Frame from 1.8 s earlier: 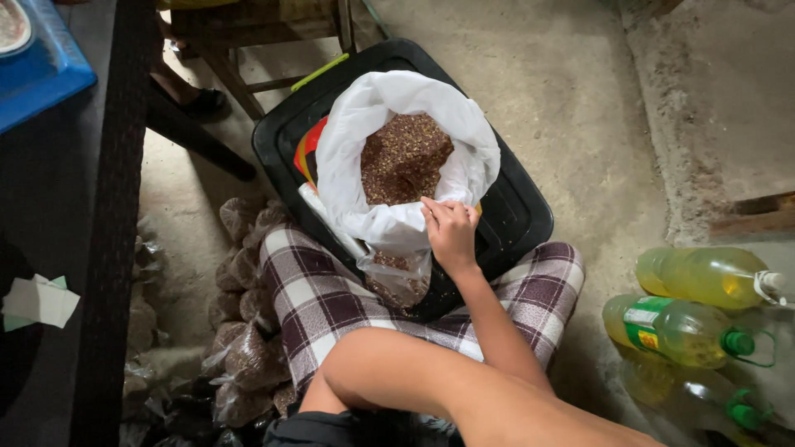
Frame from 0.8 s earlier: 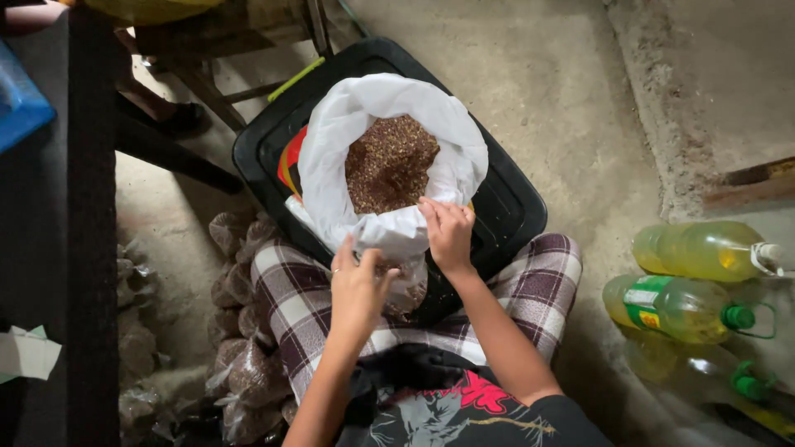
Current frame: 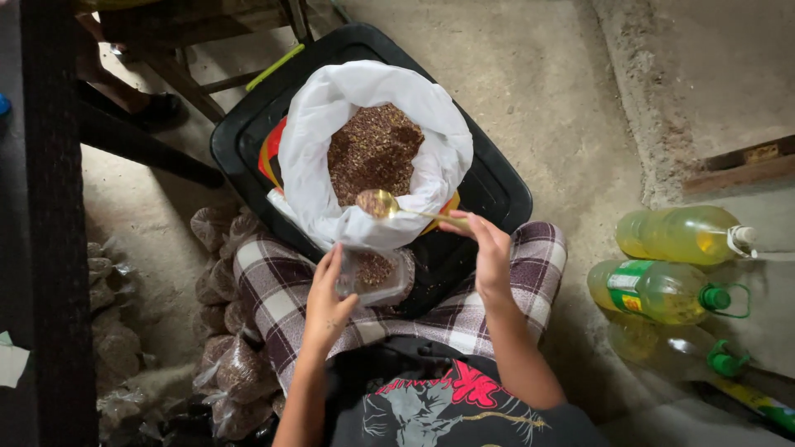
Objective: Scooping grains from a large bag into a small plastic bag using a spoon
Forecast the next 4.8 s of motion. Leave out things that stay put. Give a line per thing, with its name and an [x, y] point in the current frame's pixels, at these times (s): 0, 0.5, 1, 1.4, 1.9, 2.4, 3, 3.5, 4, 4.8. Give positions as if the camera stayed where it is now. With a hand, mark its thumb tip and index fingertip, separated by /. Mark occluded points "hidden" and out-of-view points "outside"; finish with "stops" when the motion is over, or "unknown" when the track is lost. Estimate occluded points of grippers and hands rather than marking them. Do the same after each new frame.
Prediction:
gold metal spoon: [407, 210] [414, 248] [412, 168] [388, 182] [417, 230] [421, 197] [403, 191] [407, 202] [413, 250] [394, 191]
right hand: [471, 216]/[450, 212] [471, 255]/[453, 248] [410, 181]/[411, 179] [432, 183]/[418, 182] [485, 227]/[460, 224] [477, 211]/[459, 205] [412, 182]/[404, 183] [466, 205]/[446, 203] [461, 257]/[444, 258] [436, 187]/[421, 190]

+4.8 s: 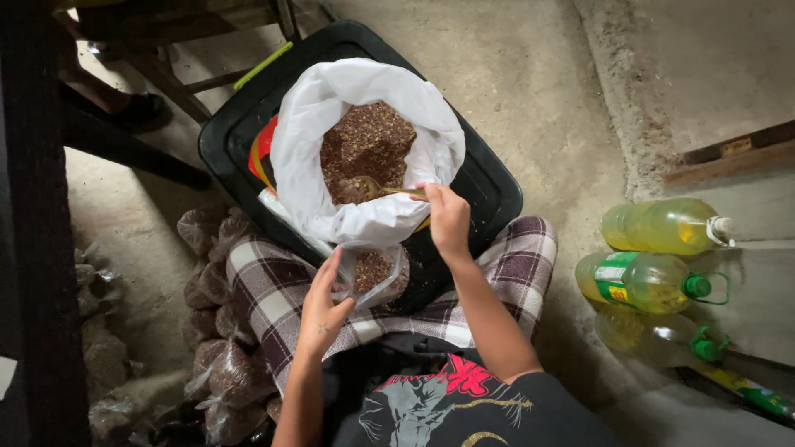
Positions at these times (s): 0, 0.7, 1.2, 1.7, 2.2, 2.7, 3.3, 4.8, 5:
gold metal spoon: [386, 190] [408, 250] [405, 217] [403, 188] [418, 220] [418, 172] [366, 274] [396, 198] [401, 201]
right hand: [427, 186]/[413, 189] [466, 242]/[445, 242] [426, 191]/[421, 183] [442, 188]/[429, 189] [483, 224]/[460, 218] [435, 197]/[430, 184] [386, 317]/[381, 299] [431, 202]/[419, 200] [449, 204]/[434, 202]

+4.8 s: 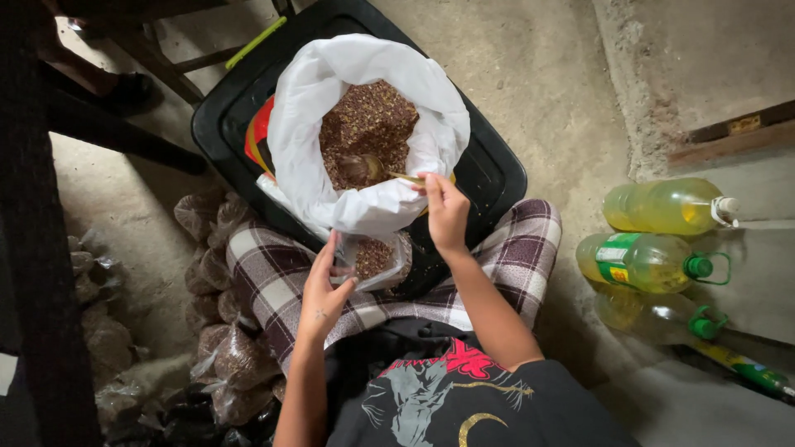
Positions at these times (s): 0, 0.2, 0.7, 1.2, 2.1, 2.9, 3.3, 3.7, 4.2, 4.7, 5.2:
gold metal spoon: [391, 174] [396, 176] [414, 231] [423, 206] [393, 176] [400, 236] [401, 172] [380, 178] [417, 200] [414, 223] [405, 197]
right hand: [427, 177]/[415, 175] [445, 179]/[430, 178] [482, 231]/[457, 227] [481, 218]/[460, 212] [434, 178]/[421, 176] [453, 242]/[440, 236] [420, 191]/[414, 188] [420, 181]/[407, 177] [480, 211]/[460, 202] [473, 231]/[456, 222] [409, 186]/[404, 179]

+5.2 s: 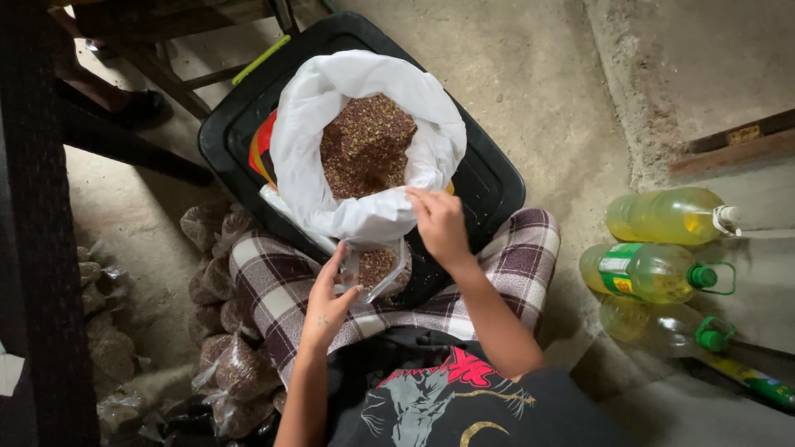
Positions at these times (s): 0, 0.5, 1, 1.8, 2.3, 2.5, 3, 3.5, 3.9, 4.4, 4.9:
gold metal spoon: [409, 209] [401, 185] [410, 236] [400, 190] [408, 194] [411, 227] [411, 182] [379, 189] [406, 187] [417, 223] [402, 192]
right hand: [413, 198]/[407, 191] [450, 191]/[436, 182] [471, 239]/[453, 230] [423, 191]/[409, 192] [467, 201]/[449, 192] [468, 224]/[447, 217] [453, 199]/[440, 188] [425, 188]/[409, 183] [463, 195]/[445, 187] [478, 226]/[457, 219] [418, 196]/[406, 198]

